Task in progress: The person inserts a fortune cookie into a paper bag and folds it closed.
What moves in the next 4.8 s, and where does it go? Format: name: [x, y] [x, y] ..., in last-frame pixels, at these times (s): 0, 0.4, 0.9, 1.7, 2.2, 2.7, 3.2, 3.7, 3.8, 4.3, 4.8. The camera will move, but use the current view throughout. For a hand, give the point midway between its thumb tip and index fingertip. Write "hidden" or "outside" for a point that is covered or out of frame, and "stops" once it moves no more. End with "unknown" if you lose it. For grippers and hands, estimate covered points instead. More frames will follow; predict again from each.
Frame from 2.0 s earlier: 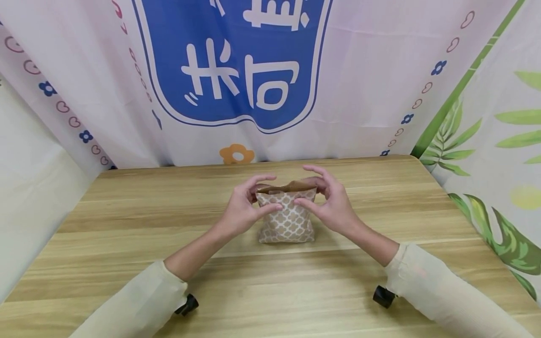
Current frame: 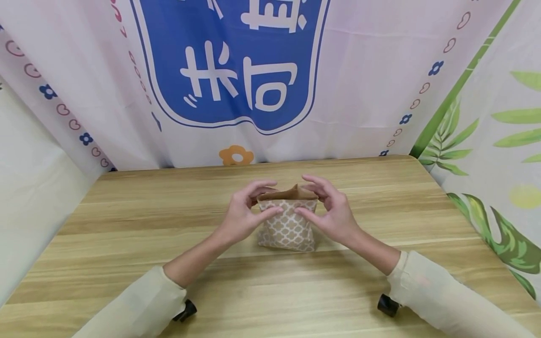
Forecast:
tan and white patterned paper bag: [287, 222] [287, 221] [286, 222] [286, 223] [287, 224] [286, 226] [287, 227] [288, 231] stops
left hand: [272, 197] [272, 198] [272, 199] [266, 197] [265, 198] [265, 197] [265, 198] [263, 200] [262, 201] [260, 203] [258, 204]
right hand: [293, 194] [292, 196] [290, 198] [294, 197] [295, 198] [295, 198] [295, 198] [297, 199] [298, 199] stops

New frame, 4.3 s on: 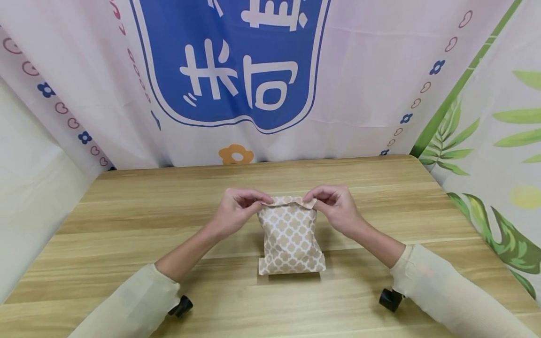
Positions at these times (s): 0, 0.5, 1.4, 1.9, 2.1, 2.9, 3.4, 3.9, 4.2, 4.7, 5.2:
left hand: [260, 202] [258, 204] [256, 206] [270, 204] [270, 204] [276, 201] [288, 202] [292, 203] [292, 203] [284, 204] [276, 203]

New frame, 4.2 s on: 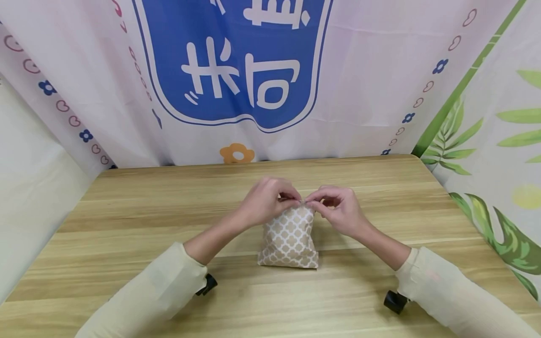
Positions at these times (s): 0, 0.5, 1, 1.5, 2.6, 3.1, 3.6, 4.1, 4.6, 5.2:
left hand: [293, 202] [286, 203] [278, 203] [272, 204] [261, 204] [263, 202] [283, 202] [292, 203] [286, 205] [281, 205]

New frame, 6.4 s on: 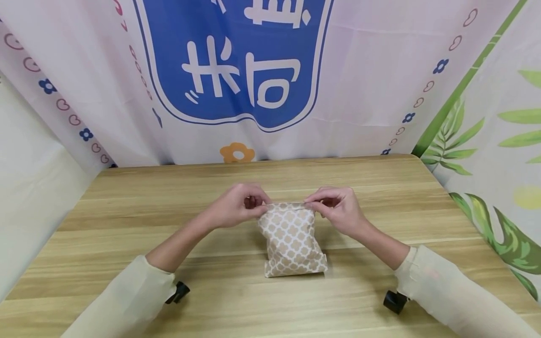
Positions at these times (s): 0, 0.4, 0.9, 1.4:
tan and white patterned paper bag: [291, 239] [290, 238] [282, 243] [282, 246]
right hand: [299, 204] [299, 204] [294, 209] [293, 215]

